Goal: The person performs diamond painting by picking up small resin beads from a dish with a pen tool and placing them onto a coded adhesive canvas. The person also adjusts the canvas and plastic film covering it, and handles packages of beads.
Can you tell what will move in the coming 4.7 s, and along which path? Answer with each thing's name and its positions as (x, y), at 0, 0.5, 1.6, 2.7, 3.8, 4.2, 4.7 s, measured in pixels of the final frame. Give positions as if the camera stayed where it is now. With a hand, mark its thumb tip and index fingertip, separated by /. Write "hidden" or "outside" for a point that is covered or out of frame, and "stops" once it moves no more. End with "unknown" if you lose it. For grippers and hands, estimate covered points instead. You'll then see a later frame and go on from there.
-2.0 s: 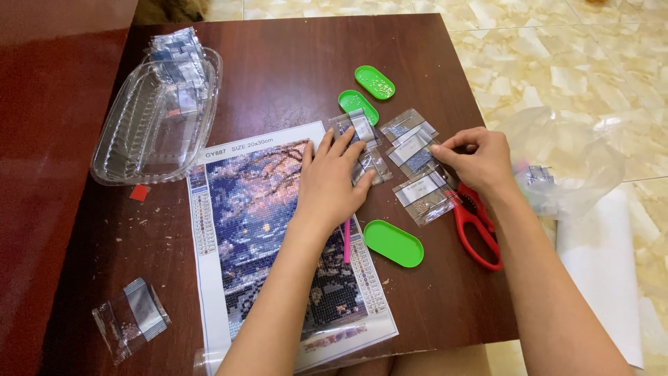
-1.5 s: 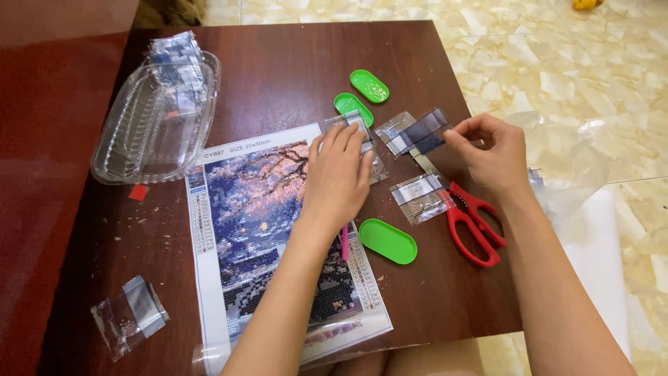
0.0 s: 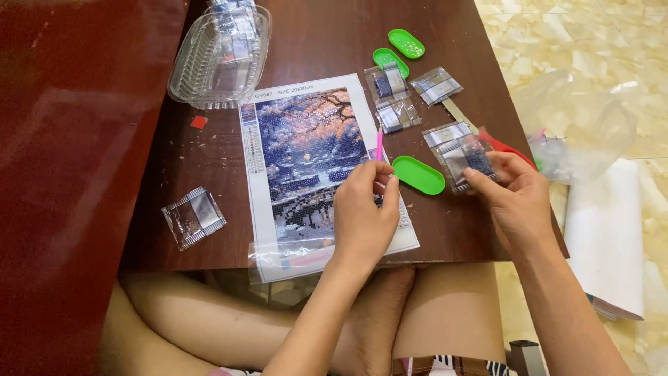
clear packet of dark blue beads: (467, 163) (457, 164) (439, 169) (436, 164) stops
left hand: (392, 183)/(392, 177) (390, 190)/(389, 187) (409, 170)/(418, 162) (413, 167)/(417, 161) stops
right hand: (475, 176)/(481, 157) (461, 178)/(467, 156) (448, 182)/(445, 161) (423, 172)/(433, 149) (429, 170)/(453, 134) (429, 169)/(450, 137) (427, 168)/(448, 139)

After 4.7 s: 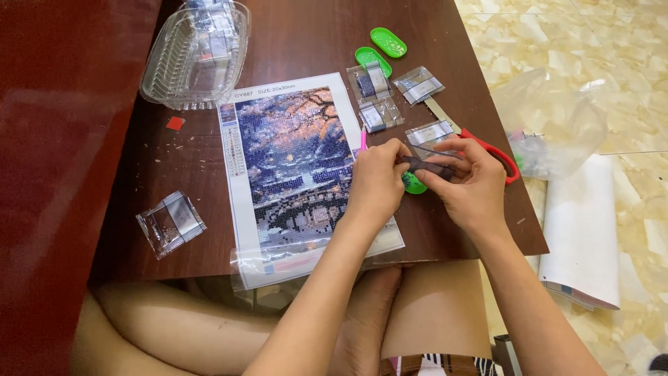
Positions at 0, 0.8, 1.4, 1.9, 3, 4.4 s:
clear packet of dark blue beads: (430, 165) (433, 163) (443, 156) (450, 113) (385, 73) (427, 77)
clear bead packet with white stripe: (417, 86) (417, 86) (417, 86) (417, 86) (407, 96) hidden
left hand: (405, 167)/(409, 162) (391, 158)/(397, 144) (422, 156)/(445, 118) (418, 117)/(425, 112) (360, 92)/(364, 87) (398, 93)/(401, 94)
right hand: (418, 172)/(438, 142) (424, 173)/(448, 146) (460, 162)/(465, 157) (483, 116)/(478, 134) (425, 97)/(429, 104) (446, 74)/(441, 67)

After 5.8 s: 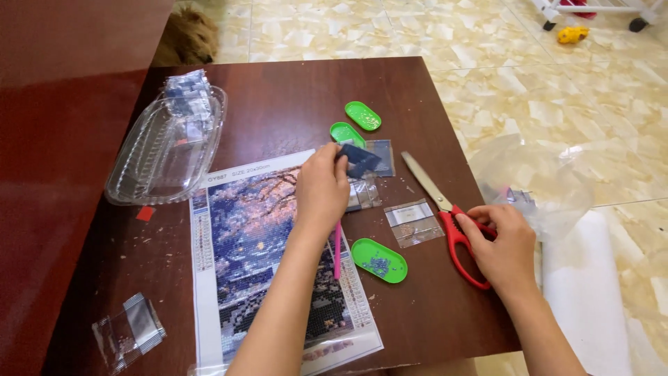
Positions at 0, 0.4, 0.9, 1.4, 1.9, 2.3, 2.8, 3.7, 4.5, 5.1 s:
clear packet of dark blue beads: (358, 160) (375, 149) (421, 149) stops
red-handled scissors: (449, 214) (459, 215) (470, 200) (494, 193) stops
pink diamond painting pen: (337, 248) (337, 248) (337, 248) (337, 248) (343, 249) (329, 240) outside outside outside (325, 347)
clear plastic cover film: (297, 353) (297, 353) (297, 353) (297, 353) (297, 353) (297, 353) (297, 353) outside (309, 305) (288, 308)
left hand: (343, 160)/(344, 164) (362, 145)/(362, 142) (340, 154)/(340, 142) (296, 261)/(299, 257) (247, 292)/(254, 289) (286, 345)/(273, 334) outside outside (240, 288)/(236, 283) (243, 284)/(187, 257)
right hand: (460, 219)/(470, 217) (470, 217)/(483, 215) (496, 210)/(500, 211) (370, 200)/(366, 199) (370, 216)/(365, 212) (363, 214)/(360, 204) (444, 293)/(429, 287) (426, 330)/(428, 317) (369, 322)/(373, 302) (301, 329)/(305, 285)

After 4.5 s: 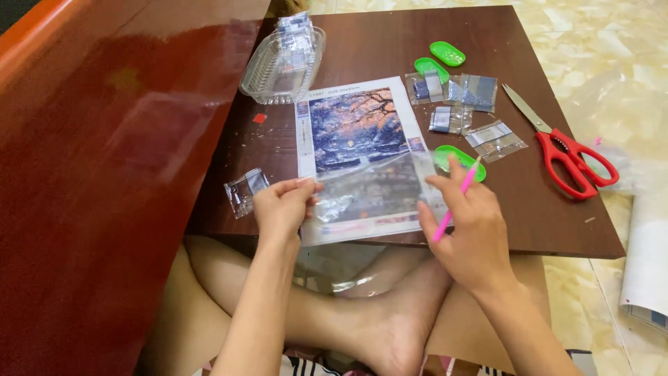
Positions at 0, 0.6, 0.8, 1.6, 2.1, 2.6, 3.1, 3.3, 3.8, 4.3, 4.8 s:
pink diamond painting pen: (456, 200) (392, 199) (383, 194) (388, 223) (386, 218) (446, 163) (457, 142) (421, 122) (356, 114) (354, 94) (357, 107)
green oval bead tray: (459, 164) (459, 164) (459, 164) (459, 164) (459, 164) (459, 164) (444, 146) (409, 128) (348, 130) (340, 131) (340, 131)
diamond painting canvas: (363, 157) (358, 163) (360, 162) (356, 188) (350, 189) (355, 179) stops
clear plastic cover film: (374, 190) (353, 198) (360, 196) (365, 229) (356, 228) (361, 218) (364, 214) (369, 217) stops
left hand: (312, 186)/(307, 186) (317, 178)/(273, 156) (333, 197)/(293, 179) (314, 241)/(275, 204) (367, 236)/(352, 200) (367, 207)/(347, 175) (367, 188)/(339, 159) (371, 188)/(338, 160) (367, 184)/(335, 160) stops
right hand: (425, 203)/(431, 182) (362, 217)/(367, 184) (363, 207)/(360, 179) (373, 231)/(366, 203) (378, 229)/(371, 206) (434, 170)/(436, 144) (438, 159)/(446, 133) (405, 142)/(412, 117) (349, 149)/(348, 120) (370, 88)/(357, 77) (358, 115)/(361, 121)

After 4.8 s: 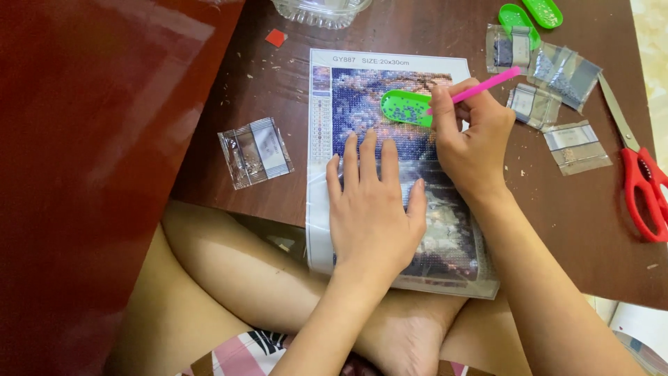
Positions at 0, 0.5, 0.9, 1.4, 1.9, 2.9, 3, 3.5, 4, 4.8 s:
pink diamond painting pen: (473, 91) (469, 92) (421, 83) (397, 90) (386, 99) (513, 117) (523, 116) (558, 136) (550, 146) (553, 153)
green oval bead tray: (411, 109) (411, 109) (411, 109) hidden hidden (451, 100) (462, 102) (496, 116) (488, 126) (497, 121)
right hand: (437, 92)/(435, 101) (436, 94)/(433, 101) (384, 88)/(387, 99) (365, 100)/(369, 109) (359, 110)/(364, 117) (460, 125)/(484, 91) (473, 126)/(498, 94) (505, 141)/(532, 111) (498, 151)/(522, 121) (504, 146)/(532, 124)

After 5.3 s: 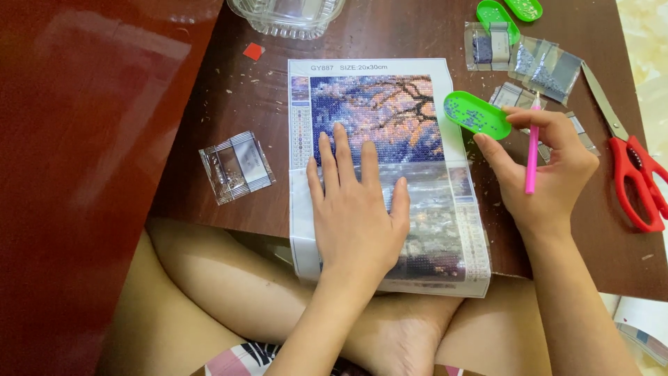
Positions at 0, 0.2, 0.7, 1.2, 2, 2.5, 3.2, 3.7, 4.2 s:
pink diamond painting pen: (533, 144) (534, 145) (536, 144) (547, 146) (527, 143) (537, 149) (531, 123) (605, 107) (584, 118)
green oval bead tray: (477, 115) (477, 115) (479, 116) (502, 117) (505, 126) stops
clear plastic cover film: (387, 223) (387, 223) (387, 223) (387, 223) (404, 221) (396, 230) (392, 232) stops
left hand: (402, 184)/(364, 145) (401, 184)/(364, 144) (403, 185)/(363, 143) (404, 186)/(364, 143) (399, 191)/(387, 184) (393, 205)/(386, 194) (386, 212)/(383, 208) (394, 221)/(413, 192) (395, 225)/(409, 204)
right hand: (483, 139)/(509, 118) (484, 138)/(509, 118) (486, 140)/(511, 117) (503, 138)/(532, 124) (509, 144)/(500, 132) (504, 132)/(512, 126) (497, 125)/(502, 112) (565, 94)/(560, 104) (551, 111)/(546, 132)

